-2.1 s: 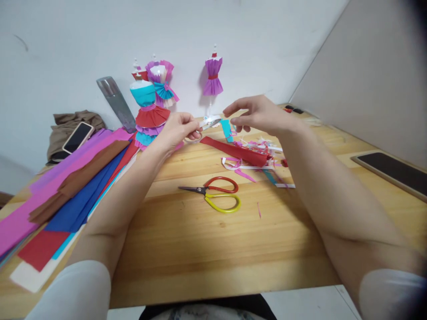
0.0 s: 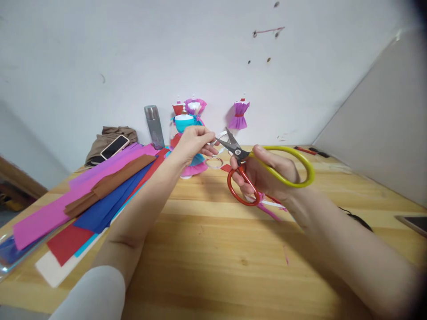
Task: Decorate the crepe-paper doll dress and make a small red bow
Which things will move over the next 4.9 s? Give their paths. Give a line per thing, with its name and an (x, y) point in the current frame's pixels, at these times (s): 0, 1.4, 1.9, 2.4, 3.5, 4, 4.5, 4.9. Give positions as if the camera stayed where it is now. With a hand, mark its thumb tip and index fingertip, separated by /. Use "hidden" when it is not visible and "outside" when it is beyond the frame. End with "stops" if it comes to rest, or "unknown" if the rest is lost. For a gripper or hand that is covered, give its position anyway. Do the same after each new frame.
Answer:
scissors with red and yellow handles: (250, 164) (245, 162) (241, 165) (227, 175) (222, 185) (216, 195) (220, 209) (220, 220)
thin white tape roll: (221, 141) (231, 143) (229, 147) (228, 151) (229, 144) (224, 147) (233, 151) (238, 162)
small pink crepe-paper piece: (215, 140) (221, 143) (221, 146) (221, 154) (219, 153) (216, 152) (219, 154) (223, 160)
left hand: (216, 137)/(215, 140) (221, 141)/(219, 146) (219, 145)/(220, 148) (220, 151)/(220, 155) (216, 151)/(215, 154) (216, 148)/(213, 151) (218, 149)/(218, 152) (223, 158)/(222, 161)
right hand: (247, 148)/(232, 165) (246, 137)/(231, 158) (236, 140)/(228, 161) (222, 157)/(217, 169) (222, 174)/(212, 179) (210, 189)/(207, 192) (219, 209)/(221, 208) (227, 223)/(225, 221)

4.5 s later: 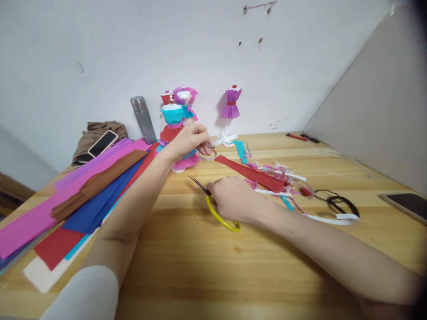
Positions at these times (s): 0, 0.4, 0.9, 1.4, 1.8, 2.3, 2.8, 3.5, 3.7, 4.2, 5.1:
scissors with red and yellow handles: (213, 201) (213, 211) (218, 209) stops
thin white tape roll: (223, 141) (229, 153) (223, 165) (220, 187) stops
small pink crepe-paper piece: (209, 145) (214, 151) (214, 159) (216, 164) (215, 160) (215, 159) (218, 157) (219, 156) (216, 159) (210, 157) (201, 165)
left hand: (208, 140)/(208, 143) (214, 148)/(213, 152) (213, 159)/(215, 164) unknown
right hand: (213, 201)/(214, 199) (220, 214)/(218, 212) (238, 168)/(232, 174) (221, 175)/(220, 177) (209, 164)/(218, 162) (214, 161)/(218, 164) (219, 157)/(226, 158) (219, 158)/(226, 158) (212, 160)/(220, 160) (211, 156)/(212, 153) (203, 163)/(203, 165)

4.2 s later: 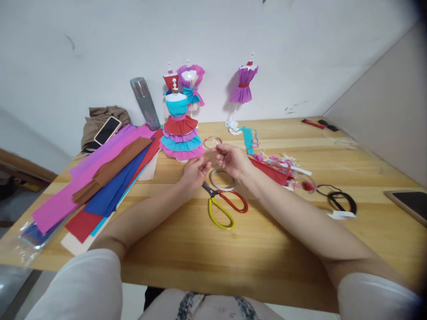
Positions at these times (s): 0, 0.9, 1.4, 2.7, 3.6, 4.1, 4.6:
small pink crepe-paper piece: (215, 149) (205, 156) (204, 153) stops
left hand: (204, 157)/(203, 154) (195, 155)/(195, 156) (195, 155)/(194, 157) (194, 155)/(194, 157) (202, 162)/(195, 158) (201, 154)/(199, 155) (198, 147)/(200, 152)
right hand: (215, 148)/(217, 145) (207, 155)/(207, 156) (208, 155)/(205, 158) (205, 156)/(204, 159) stops

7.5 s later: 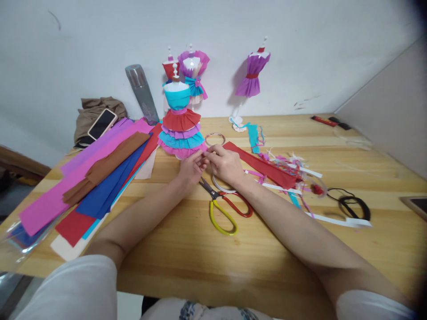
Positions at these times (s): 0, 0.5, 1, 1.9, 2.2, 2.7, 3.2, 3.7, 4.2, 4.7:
right hand: (207, 157)/(202, 155) (209, 157)/(206, 161) (202, 158)/(205, 160) (199, 153)/(209, 154) (200, 154)/(209, 154) (198, 154)/(209, 155) (199, 153)/(209, 154) (197, 151)/(209, 155) (200, 156)/(208, 156) (201, 155)/(207, 155)

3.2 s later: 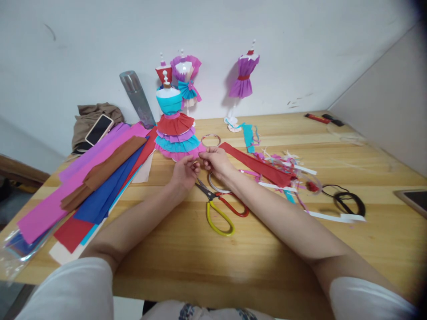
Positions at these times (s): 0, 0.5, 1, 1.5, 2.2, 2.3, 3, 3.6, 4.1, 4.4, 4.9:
left hand: (194, 157)/(192, 156) (193, 155)/(191, 154) (196, 155)/(194, 159) (199, 154)/(194, 159) (200, 154)/(195, 160) (199, 154)/(196, 159) (200, 151)/(195, 158) (202, 149)/(196, 158) (201, 149)/(197, 159) (199, 152)/(196, 160) (197, 155)/(194, 159)

